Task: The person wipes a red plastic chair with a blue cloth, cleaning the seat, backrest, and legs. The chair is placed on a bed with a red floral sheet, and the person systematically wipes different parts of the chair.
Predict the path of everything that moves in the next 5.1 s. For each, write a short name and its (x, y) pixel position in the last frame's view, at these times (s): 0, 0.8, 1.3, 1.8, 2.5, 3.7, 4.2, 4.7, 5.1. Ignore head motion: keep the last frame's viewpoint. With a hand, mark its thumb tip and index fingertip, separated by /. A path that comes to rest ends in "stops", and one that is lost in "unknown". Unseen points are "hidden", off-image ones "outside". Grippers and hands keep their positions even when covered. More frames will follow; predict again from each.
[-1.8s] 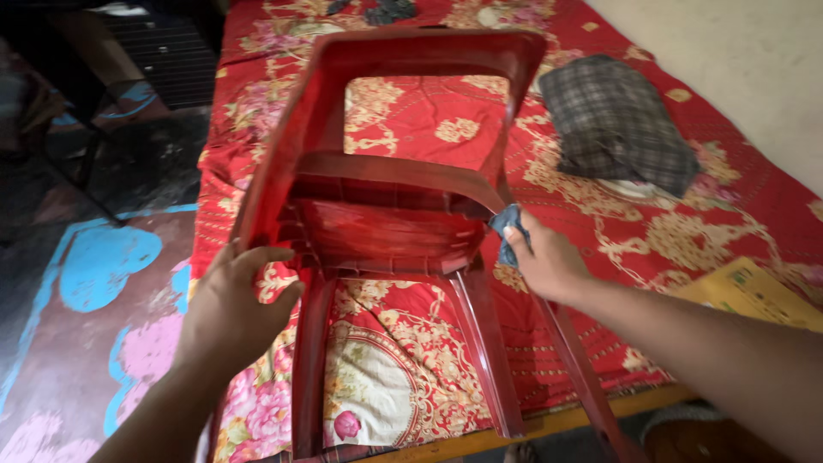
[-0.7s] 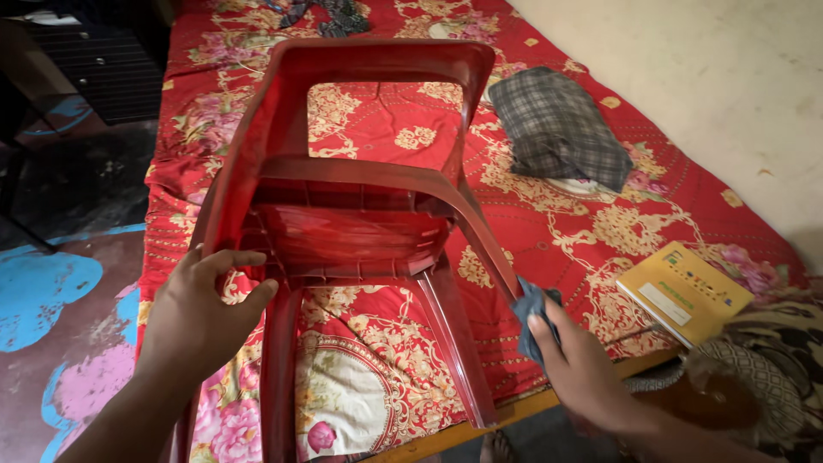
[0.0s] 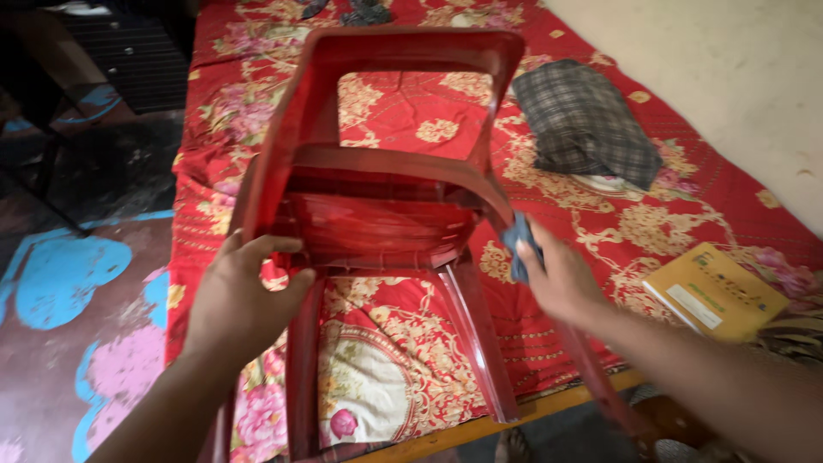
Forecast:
red plastic chair: (379, 219) (371, 214) (361, 217) (374, 217) (373, 220) (375, 221) (375, 221) (385, 218) (393, 217)
blue cloth: (519, 244) (466, 154) (392, 143) (495, 187) (524, 227) (508, 228) (562, 247) (520, 234) (506, 205)
left hand: (310, 274)/(294, 241) (303, 283)/(293, 253) (304, 287)/(294, 252) (311, 282)/(292, 249) (316, 282)/(295, 245) (309, 278)/(290, 249) (305, 278)/(288, 252) (286, 285)/(274, 261) (279, 295)/(256, 272)
right hand: (520, 244)/(525, 214) (447, 183)/(440, 152) (387, 181)/(367, 149) (496, 212)/(487, 178) (519, 257)/(520, 217) (511, 236)/(513, 198) (569, 249)/(570, 226) (516, 234)/(503, 226) (510, 222)/(487, 199)

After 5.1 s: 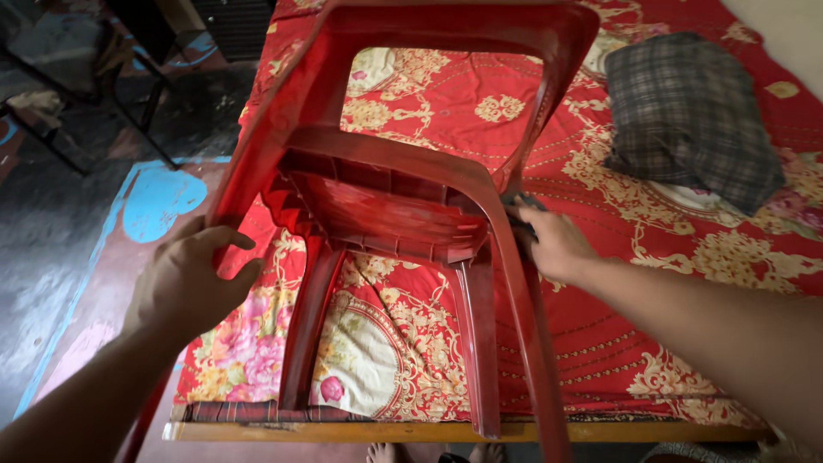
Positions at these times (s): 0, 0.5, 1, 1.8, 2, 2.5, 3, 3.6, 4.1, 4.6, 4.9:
blue cloth: (523, 212) (523, 199) (531, 235) (517, 193) (519, 193) (532, 250) (529, 237) (517, 193) (528, 229) (562, 339) (550, 319)
right hand: (524, 232)/(503, 203) (506, 236)/(496, 192) (535, 288)/(499, 231) (493, 234)/(489, 193) (494, 237)/(491, 197) (529, 305)/(507, 253) (550, 296)/(508, 243) (525, 235)/(493, 196) (544, 281)/(509, 232) (557, 409)/(533, 359) (549, 389)/(532, 341)

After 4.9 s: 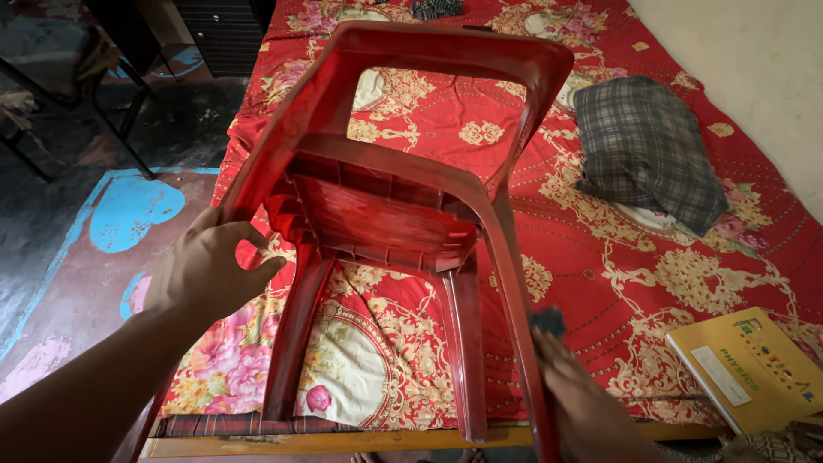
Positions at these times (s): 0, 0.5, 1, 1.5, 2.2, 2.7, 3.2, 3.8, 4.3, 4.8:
red plastic chair: (383, 216) (384, 226) (385, 224) (388, 222) (387, 223) (381, 224) (379, 224) (376, 227) (369, 221) (333, 210)
blue cloth: (547, 324) (524, 241) (513, 209) (509, 195) (419, 137) (418, 164) (417, 162) (415, 164) (422, 162) (434, 164)
left hand: (276, 266)/(255, 244) (275, 268)/(256, 253) (275, 272)/(252, 258) (272, 273)/(248, 260) (272, 272)/(247, 258) (274, 274)/(253, 261) (276, 286)/(273, 222) (280, 284)/(275, 201) (293, 282)/(279, 201) (296, 282)/(282, 208)
right hand: (548, 391)/(530, 345) (530, 279)/(499, 243) (520, 244)/(491, 209) (516, 227)/(490, 193) (439, 163)/(425, 134) (425, 208)/(396, 170) (428, 203)/(395, 168) (425, 204)/(394, 168) (432, 201)/(401, 166) (429, 203)/(413, 163)

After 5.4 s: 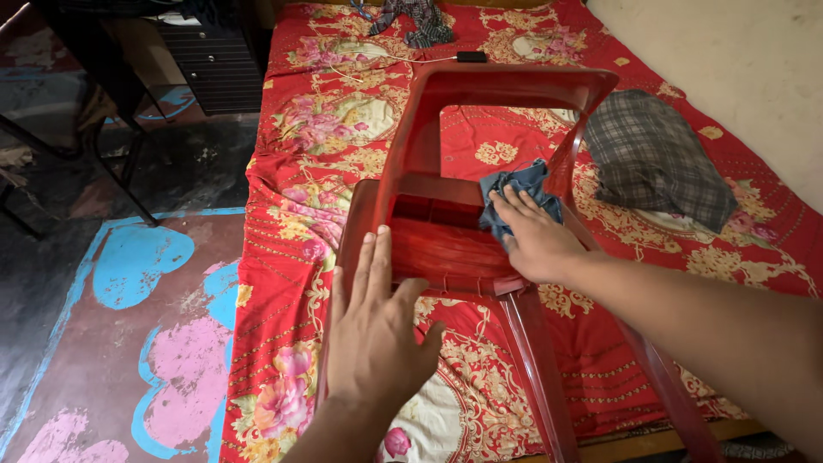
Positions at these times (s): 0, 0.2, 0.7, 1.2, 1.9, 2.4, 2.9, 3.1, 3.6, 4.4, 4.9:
red plastic chair: (460, 247) (466, 247) (477, 246) (495, 250) (480, 249) (458, 240) (461, 242) (464, 243) (457, 249) (467, 252) (462, 255)
blue cloth: (518, 195) (514, 197) (451, 172) (524, 188) (514, 183) (440, 167) (505, 175) (469, 170) (432, 163) (396, 279) (398, 131)
left hand: (438, 324)/(422, 277) (441, 323)/(424, 279) (445, 358)/(429, 307) (441, 356)/(427, 315) (448, 368)/(431, 332) (450, 363)/(429, 344) (450, 365)/(428, 337) (450, 362)/(431, 338) (446, 366)/(428, 337) (431, 365)/(358, 265) (441, 354)/(378, 272)
right hand: (508, 237)/(495, 189) (507, 249)/(492, 190) (457, 209)/(427, 176) (535, 227)/(507, 185) (512, 220)/(491, 179) (451, 209)/(418, 178) (505, 209)/(485, 172) (466, 204)/(447, 168) (432, 196)/(411, 160) (394, 298)/(365, 277) (405, 150)/(395, 108)

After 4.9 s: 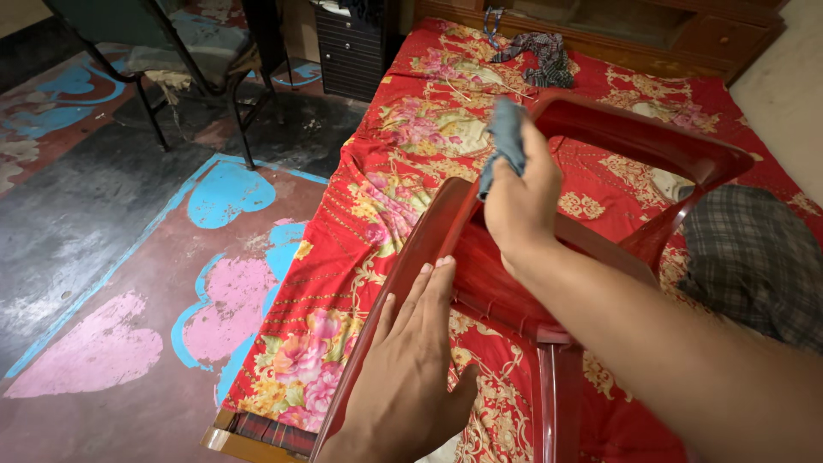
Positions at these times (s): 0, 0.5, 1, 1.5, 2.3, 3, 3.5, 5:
blue cloth: (504, 141) (428, 208) (426, 208) (431, 209) (401, 258) (412, 235) (437, 192) (343, 347)
left hand: (470, 364)/(441, 261) (420, 283)/(381, 241) (425, 215)/(425, 203) (431, 211)/(437, 206) (385, 308)/(397, 277) (397, 271)/(408, 244) (428, 214)/(437, 197) (305, 401)/(335, 331)
right hand: (503, 162)/(510, 120) (436, 230)/(405, 208) (450, 209)/(441, 183) (497, 207)/(485, 150) (496, 217)/(480, 147) (494, 219)/(480, 148) (491, 223)/(475, 149) (487, 223)/(469, 145)

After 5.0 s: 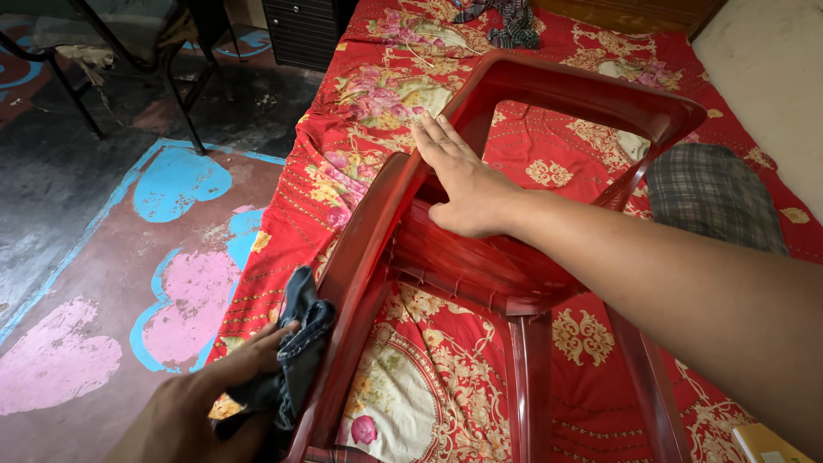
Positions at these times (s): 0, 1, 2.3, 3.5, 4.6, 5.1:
blue cloth: (296, 350) (365, 204) (350, 241) (363, 219) (371, 202) (314, 317)
left hand: (257, 412)/(285, 334) (348, 245)/(370, 201) (329, 289)/(345, 243) (343, 251)/(365, 213) (363, 236)/(368, 196) (295, 375)/(303, 316)

